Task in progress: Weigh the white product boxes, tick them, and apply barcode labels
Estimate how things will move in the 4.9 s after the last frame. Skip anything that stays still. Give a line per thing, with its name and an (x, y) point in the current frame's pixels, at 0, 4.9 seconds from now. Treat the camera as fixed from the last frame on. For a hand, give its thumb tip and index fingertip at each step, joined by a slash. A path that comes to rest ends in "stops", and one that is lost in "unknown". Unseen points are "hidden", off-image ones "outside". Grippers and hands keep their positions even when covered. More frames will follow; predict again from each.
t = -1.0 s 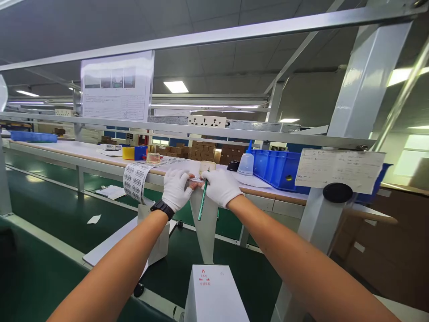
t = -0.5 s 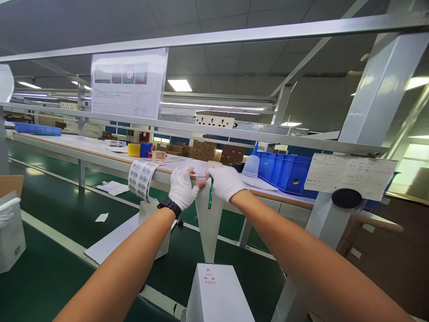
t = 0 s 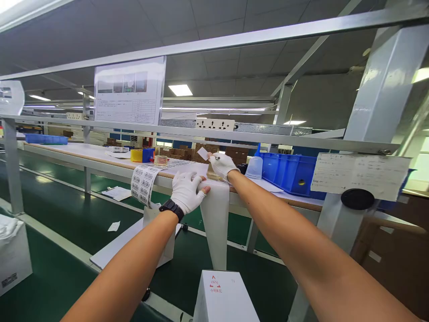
left hand: (207, 187)/(203, 179) outside

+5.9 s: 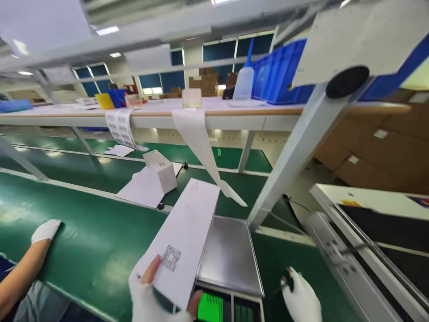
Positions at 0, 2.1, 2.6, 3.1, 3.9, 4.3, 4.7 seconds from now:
green pen: (284, 283) (238, 163) (240, 162) (244, 171) (201, 127) (190, 94) (199, 101)
barcode label: hidden hidden hidden hidden hidden (167, 81) (177, 80)
long white label backing strip: (198, 143) (198, 143) (198, 143) (198, 143) (189, 152) (185, 158) (183, 157)
right hand: (285, 275)/(282, 269) (220, 171)/(220, 180) (221, 170)/(222, 179) (228, 140)/(223, 140) (195, 101)/(197, 109) (175, 79)/(179, 86) (182, 76)/(185, 76)

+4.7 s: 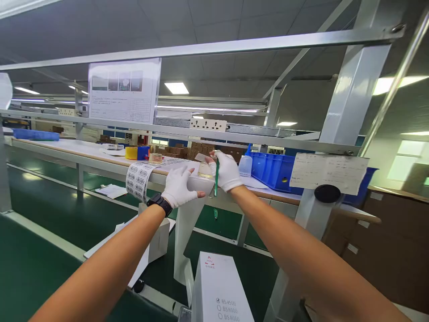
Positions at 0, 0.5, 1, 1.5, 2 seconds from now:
green pen: (217, 176) outside (301, 311) (255, 264) (244, 271)
barcode label: (202, 158) (206, 269) (250, 273) (226, 261) (225, 263)
left hand: (202, 189)/(192, 171) (207, 261)/(207, 256) outside/(203, 287) unknown
right hand: (207, 158)/(208, 157) (224, 276)/(226, 254) (256, 270)/(258, 283) (230, 254)/(237, 261) (227, 259)/(233, 266)

